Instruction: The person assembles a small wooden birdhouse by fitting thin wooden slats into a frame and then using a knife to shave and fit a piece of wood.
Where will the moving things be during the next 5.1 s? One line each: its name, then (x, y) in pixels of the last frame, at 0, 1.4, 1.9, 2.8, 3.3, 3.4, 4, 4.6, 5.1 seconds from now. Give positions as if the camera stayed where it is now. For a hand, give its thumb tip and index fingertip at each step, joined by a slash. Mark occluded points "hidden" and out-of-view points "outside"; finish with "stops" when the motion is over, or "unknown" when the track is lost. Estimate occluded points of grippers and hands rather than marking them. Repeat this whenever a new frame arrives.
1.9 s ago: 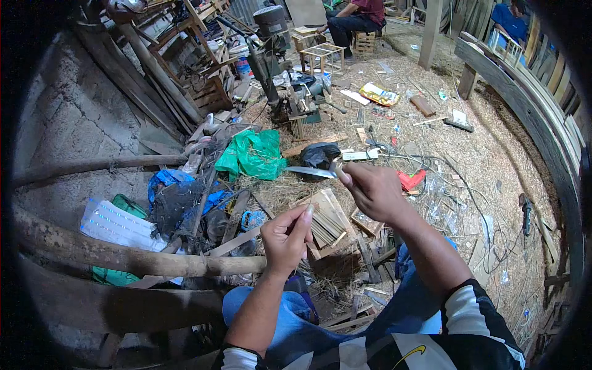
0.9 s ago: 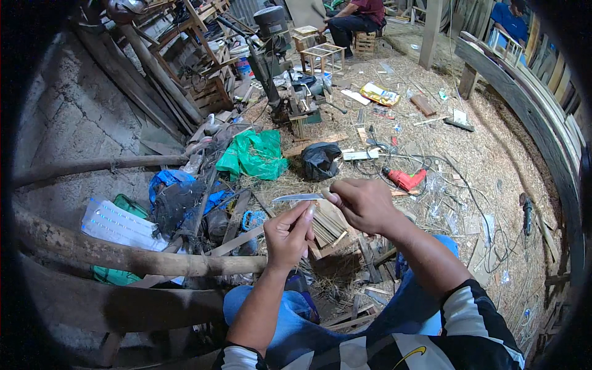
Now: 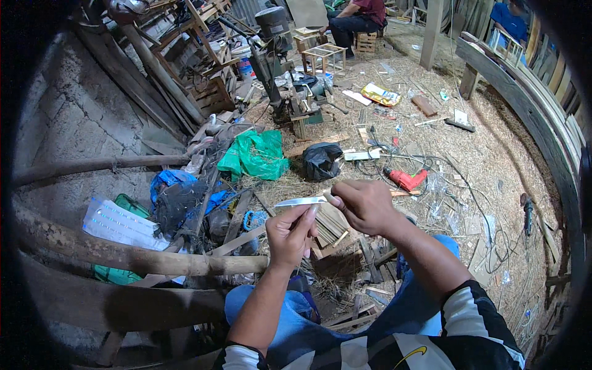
knife with steel blade: (316, 200) (319, 196) (326, 182) (326, 185) (330, 172) (328, 181) (315, 206) (315, 206) (317, 201)
right hand: (333, 202)/(339, 197) (335, 194)/(345, 193) (339, 185)/(349, 183) (343, 186)/(353, 185) (343, 180)/(353, 180) (344, 183)/(353, 184) (332, 208)/(341, 203) (330, 209)/(340, 204) (333, 202)/(341, 198)

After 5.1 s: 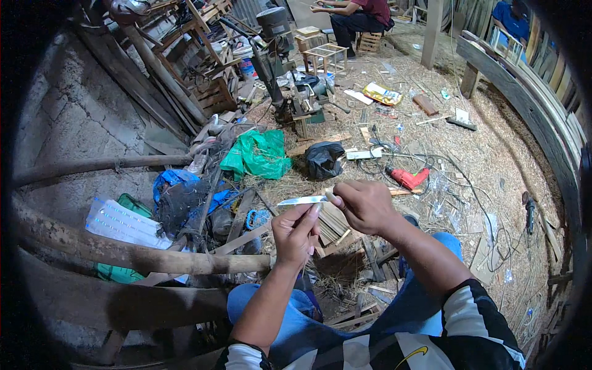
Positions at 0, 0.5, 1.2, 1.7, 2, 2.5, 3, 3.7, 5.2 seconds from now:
knife with steel blade: (318, 199) (322, 194) (324, 193) (332, 169) (342, 184) (323, 189) (329, 175) (339, 163) (339, 160)
right hand: (334, 199)/(342, 195) (337, 195)/(345, 194) (338, 193)/(348, 192) (345, 173)/(356, 177) (329, 192)/(333, 194) (339, 191)/(345, 191) (343, 183)/(351, 182) (350, 170)/(359, 171) (350, 164)/(359, 172)

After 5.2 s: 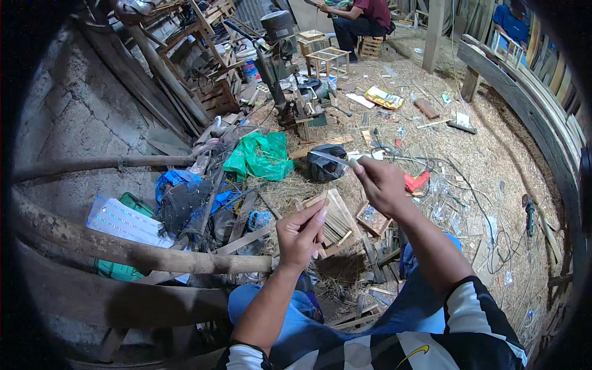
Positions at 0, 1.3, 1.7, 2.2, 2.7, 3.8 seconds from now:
knife with steel blade: (342, 161) (335, 182) (325, 193) (326, 193) (336, 173) (352, 180)
right hand: (353, 165)/(362, 172) (344, 185)/(353, 186) (339, 196)/(347, 193) (340, 195)/(348, 194) (346, 178)/(355, 181) (340, 183)/(344, 186)

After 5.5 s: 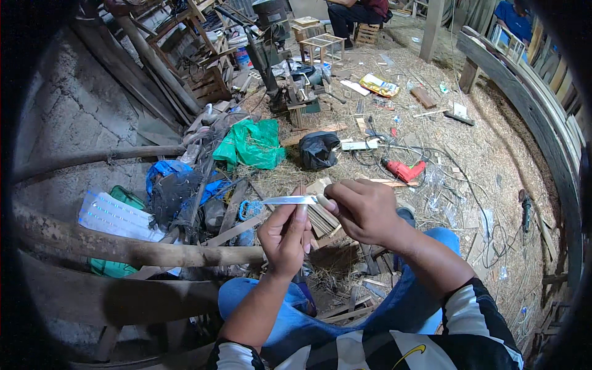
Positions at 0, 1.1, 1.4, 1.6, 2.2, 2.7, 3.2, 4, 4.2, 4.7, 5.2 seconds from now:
knife with steel blade: (308, 200) (312, 202) (317, 189) (328, 169) (327, 165) (320, 179) (311, 198) (319, 182) (328, 165) (320, 180) (310, 199)
right hand: (331, 202)/(335, 195) (334, 201)/(341, 195) (337, 190)/(343, 186) (345, 177)/(353, 175) (341, 178)/(351, 176) (335, 187)/(345, 184) (328, 200)/(336, 194) (334, 185)/(339, 182) (343, 172)/(349, 174) (335, 184)/(341, 181) (326, 201)/(332, 195)

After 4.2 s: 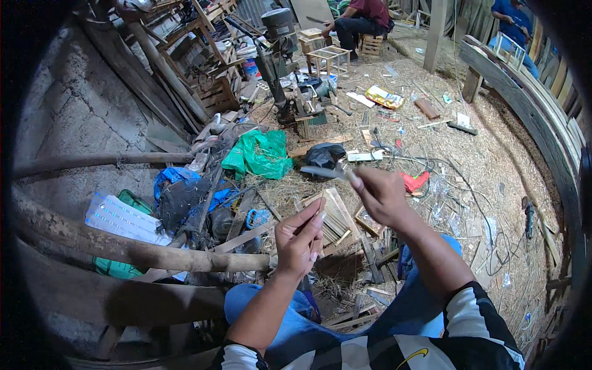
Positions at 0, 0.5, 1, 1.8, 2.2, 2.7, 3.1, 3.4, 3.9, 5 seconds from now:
knife with steel blade: (336, 174) (328, 188) (318, 206) (325, 196) (324, 198) (335, 172) (325, 189) (346, 187) (349, 173) (331, 178)
left hand: (318, 218)/(321, 201) (315, 216)/(318, 199) (315, 215)/(319, 200) (314, 218)/(318, 197) (316, 217)/(318, 197) (317, 218)/(319, 198) (319, 216)/(320, 197) (323, 217)/(328, 200) (327, 216)/(332, 205) (316, 213)/(322, 201)
right hand: (349, 180)/(356, 183) (342, 192)/(348, 189) (334, 207)/(339, 202) (340, 197)/(344, 193) (339, 199)/(345, 196) (345, 180)/(353, 181) (336, 198)/(344, 195) (333, 192)/(333, 193) (336, 183)/(336, 192) (343, 188)/(350, 189)

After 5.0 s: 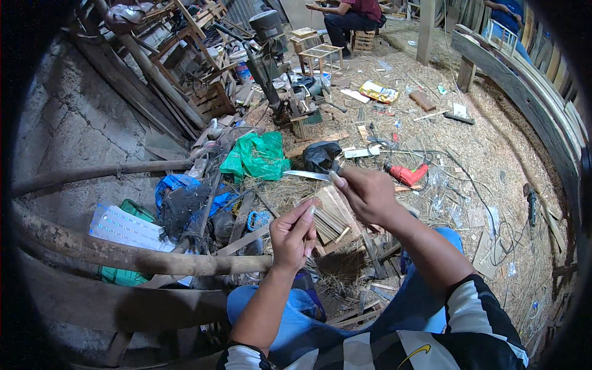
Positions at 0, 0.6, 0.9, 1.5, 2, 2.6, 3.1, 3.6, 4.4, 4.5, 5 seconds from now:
knife with steel blade: (322, 177) (319, 190) (330, 169) (339, 185) (351, 214) (350, 216) hidden hidden (355, 221) stops
thin bamboo stick: (310, 213) (308, 210) (309, 211) (305, 213) (318, 228) (320, 229) (317, 215) (328, 213) (333, 193) (334, 190) (339, 167)
small wooden frame with thin slats: (328, 224) (328, 224) (328, 224) (328, 224) (328, 224) (328, 224) (328, 224) (328, 224) (331, 214) (323, 211) (305, 204)
left hand: (308, 212)/(314, 200) (307, 211)/(313, 197) (306, 212)/(313, 198) (305, 202)/(309, 210) (319, 224)/(320, 229) (322, 226)/(323, 231) (315, 215)/(316, 219) (326, 211)/(327, 213) (309, 196)/(306, 204) (299, 190)/(295, 201) (257, 187)/(258, 176)
right hand: (334, 187)/(342, 186) (333, 189)/(344, 190) (339, 174)/(349, 177) (342, 188)/(347, 186) (354, 218)/(354, 213) (348, 215)/(350, 214) (325, 218)/(325, 215) (329, 221)/(333, 216) (354, 209)/(354, 214) (348, 197)/(348, 202) (340, 181)/(346, 188)

